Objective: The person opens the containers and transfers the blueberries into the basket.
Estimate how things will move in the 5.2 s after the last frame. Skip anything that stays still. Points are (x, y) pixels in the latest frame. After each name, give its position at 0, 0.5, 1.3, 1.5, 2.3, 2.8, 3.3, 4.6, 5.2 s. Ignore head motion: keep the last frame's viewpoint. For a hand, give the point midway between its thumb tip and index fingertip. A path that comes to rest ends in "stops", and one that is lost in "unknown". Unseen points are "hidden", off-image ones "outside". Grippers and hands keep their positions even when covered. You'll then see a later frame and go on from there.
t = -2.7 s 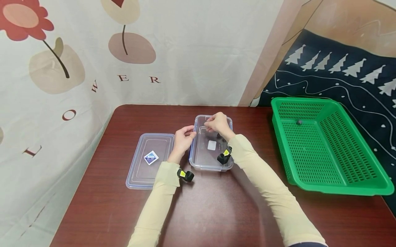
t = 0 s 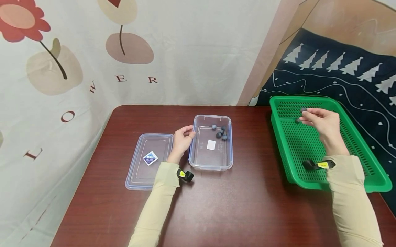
blueberry: (304, 110) (305, 122) (298, 129) (296, 130) hidden hidden hidden hidden hidden
right hand: (299, 112) (302, 123) (294, 128) (292, 129) (295, 122) (278, 112) (255, 108) (209, 125) (206, 128)

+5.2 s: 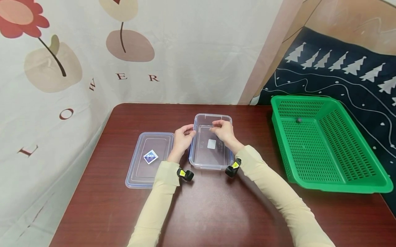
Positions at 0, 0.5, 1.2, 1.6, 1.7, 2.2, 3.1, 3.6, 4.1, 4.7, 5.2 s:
dark blueberry: hidden hidden hidden hidden hidden hidden (241, 115) (272, 115) (296, 120) (300, 125) (300, 129)
right hand: (206, 127) (206, 128) (206, 137) (204, 138) (204, 137) (206, 129) (236, 113) (268, 111) (291, 116) (295, 122) (295, 124)

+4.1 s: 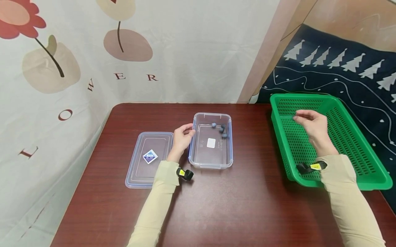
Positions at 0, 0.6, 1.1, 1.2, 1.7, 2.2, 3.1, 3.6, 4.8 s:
dark blueberry: (295, 118) (299, 123) (299, 127) (289, 125) stops
right hand: (290, 115) (294, 120) (294, 122) (294, 122) (290, 110) (269, 102) (226, 106) (210, 115) (204, 119)

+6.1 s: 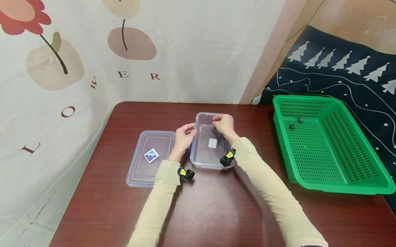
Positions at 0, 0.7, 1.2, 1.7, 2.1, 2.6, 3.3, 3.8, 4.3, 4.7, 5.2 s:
blueberry: (214, 127) (214, 127) (202, 128) (201, 130) (201, 130) (205, 123) (218, 115) (242, 106) (278, 104) (296, 109) (300, 117)
right hand: (208, 122) (202, 127) (196, 127) (194, 129) (194, 130) (198, 125) (213, 115) (238, 105) (271, 104) (291, 108) (294, 115)

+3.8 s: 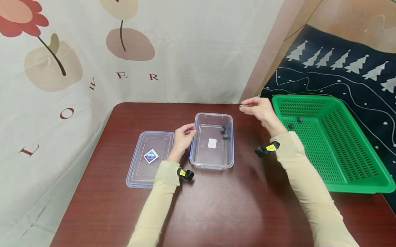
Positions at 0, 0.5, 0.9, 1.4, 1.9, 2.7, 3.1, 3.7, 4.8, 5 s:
blueberry: (241, 106) (277, 104) (295, 108) (299, 117) (299, 122) (287, 126) stops
right hand: (237, 105) (270, 103) (290, 107) (293, 115) (292, 120) (278, 111) (259, 110) (227, 121) (211, 131) (212, 131)

